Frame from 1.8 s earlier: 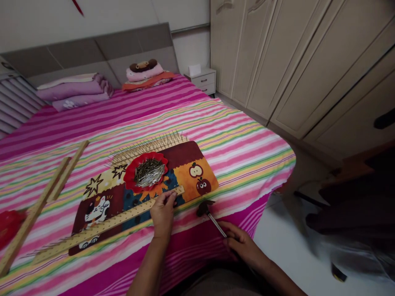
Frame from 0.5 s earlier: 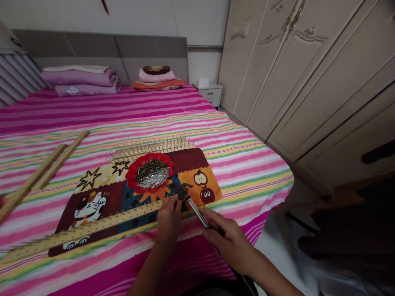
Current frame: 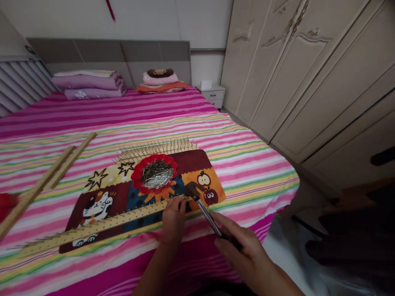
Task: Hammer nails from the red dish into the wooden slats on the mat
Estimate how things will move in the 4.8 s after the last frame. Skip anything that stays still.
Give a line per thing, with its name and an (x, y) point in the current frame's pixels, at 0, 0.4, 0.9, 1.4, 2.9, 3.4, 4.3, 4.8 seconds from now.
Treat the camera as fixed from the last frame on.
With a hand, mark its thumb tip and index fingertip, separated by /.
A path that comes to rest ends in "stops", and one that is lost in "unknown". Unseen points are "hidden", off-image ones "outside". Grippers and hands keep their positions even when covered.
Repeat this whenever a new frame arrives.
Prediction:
claw hammer: (210, 219) (219, 246) (218, 243) (219, 244) (219, 246) (219, 246) (210, 223) (201, 215)
metal nail: hidden hidden hidden (154, 176) (176, 198) (177, 199) stops
left hand: (184, 200)/(187, 203) (166, 192)/(167, 192) (152, 180)/(154, 181) (159, 177)/(154, 174) (180, 198)/(177, 198) (180, 198)/(178, 199) (179, 201)/(181, 201) (178, 201)/(181, 203)
right hand: (217, 239)/(207, 214) (225, 263)/(214, 243) (223, 257)/(213, 241) (225, 260)/(214, 242) (226, 263)/(215, 242) (225, 263)/(215, 242) (218, 241)/(207, 218) (209, 234)/(197, 211)

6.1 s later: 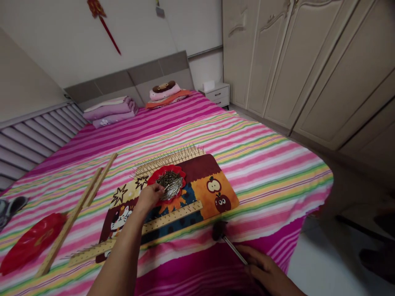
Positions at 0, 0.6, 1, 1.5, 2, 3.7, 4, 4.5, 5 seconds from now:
metal nail: (164, 190) (167, 203) (178, 213) (182, 210) (183, 211) hidden hidden hidden hidden
metal nail: hidden hidden hidden hidden hidden hidden (162, 192) (153, 190) (173, 211)
left hand: (163, 191)/(164, 192) (169, 209)/(167, 201) (182, 214)/(178, 214) (184, 211)/(183, 210) (185, 213)/(187, 213) (163, 197)/(167, 198) (161, 194)/(163, 197) (156, 191)/(153, 189) (174, 212)/(171, 211)
right hand: (243, 265)/(231, 246) (244, 266)/(230, 246) (244, 267)/(231, 246) (244, 267)/(230, 246) (242, 269)/(229, 243) (237, 269)/(224, 250) stops

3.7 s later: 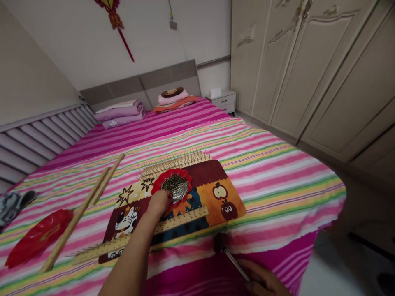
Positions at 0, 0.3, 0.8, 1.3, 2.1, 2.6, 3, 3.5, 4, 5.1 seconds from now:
claw hammer: (237, 266) (237, 266) (236, 265) (237, 266) (237, 266) (214, 238) (200, 232) (224, 260) (236, 264) (237, 266)
metal nail: hidden (168, 195) (160, 192) (179, 216) (182, 216) (184, 217) (185, 219) hidden hidden hidden
left hand: (169, 201)/(173, 201) (167, 197)/(168, 201) (164, 194)/(160, 191) (180, 216)/(177, 215) (183, 218)/(183, 217) (185, 221)/(185, 218) (185, 222)/(187, 219) (180, 223)/(179, 219) (168, 201)/(170, 202) (169, 222)/(163, 214)
right hand: (245, 282)/(231, 260) (245, 283)/(230, 261) (245, 283)/(231, 260) (246, 285)/(230, 260) (245, 284)/(232, 264) (224, 261)/(212, 235) (209, 249)/(195, 228) (235, 281)/(219, 255) (245, 277)/(232, 261) (246, 281)/(232, 261)

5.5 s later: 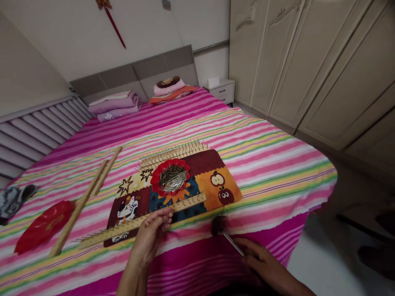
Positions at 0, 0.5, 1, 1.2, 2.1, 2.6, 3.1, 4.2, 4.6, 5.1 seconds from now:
claw hammer: (233, 243) (233, 243) (233, 243) (233, 242) (190, 220) (205, 236) (232, 243) stops
metal nail: hidden hidden hidden hidden hidden hidden hidden (161, 188) (163, 215) (169, 210)
left hand: (170, 216)/(169, 210) (175, 211)/(172, 208) (177, 206)/(175, 207) (178, 206)/(176, 207) (179, 211)/(180, 208) (179, 212)/(180, 208) (164, 189)/(167, 189) (162, 189)/(161, 188) (164, 216)/(162, 214) (170, 210)/(169, 209)
right hand: (241, 256)/(227, 240) (242, 258)/(229, 240) (241, 256)/(228, 240) (241, 256)/(229, 240) (200, 234)/(186, 217) (216, 255)/(201, 234) (240, 254)/(229, 241) stops

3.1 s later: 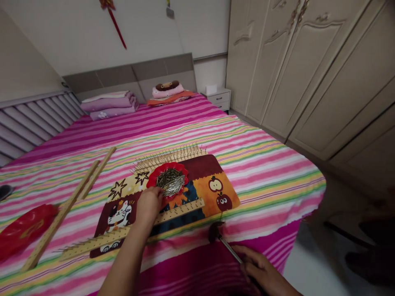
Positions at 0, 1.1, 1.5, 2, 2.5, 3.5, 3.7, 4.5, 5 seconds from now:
claw hammer: (231, 251) (231, 252) (231, 251) (232, 252) (229, 253) (185, 232) (210, 248) (222, 250) (228, 251)
metal nail: hidden (159, 193) (160, 222) (166, 216) (168, 214) (168, 217) hidden hidden hidden
left hand: (161, 193)/(164, 193) (160, 193)/(158, 192) (161, 223)/(159, 221) (167, 216)/(166, 215) (169, 216)/(169, 216) (169, 218)/(171, 216) (169, 219)/(170, 217) (162, 192)/(165, 194) (151, 201)/(155, 196)
right hand: (239, 263)/(227, 249) (239, 263)/(227, 249) (239, 263)/(227, 249) (239, 264)/(227, 248) (237, 265)/(225, 248) (197, 251)/(182, 230) (220, 264)/(206, 243) unknown

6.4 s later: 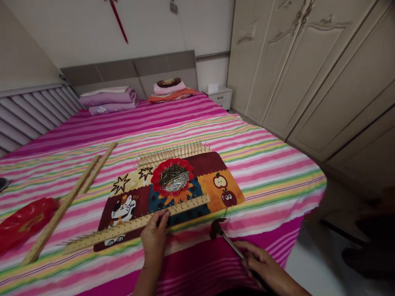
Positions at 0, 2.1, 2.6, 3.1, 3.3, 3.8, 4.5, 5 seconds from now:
claw hammer: (232, 246) (222, 278) (222, 277) (241, 249) (241, 248) (242, 245) stops
wooden slat studded with nails: (139, 222) hidden (178, 206) stops
metal nail: hidden hidden hidden hidden hidden hidden (175, 185) (190, 204)
right hand: (241, 256)/(230, 244) outside/(215, 283) outside/(217, 282) (252, 262)/(238, 245) (250, 257)/(237, 245) (252, 258)/(239, 245) (258, 260)/(241, 245) (258, 262)/(240, 245)

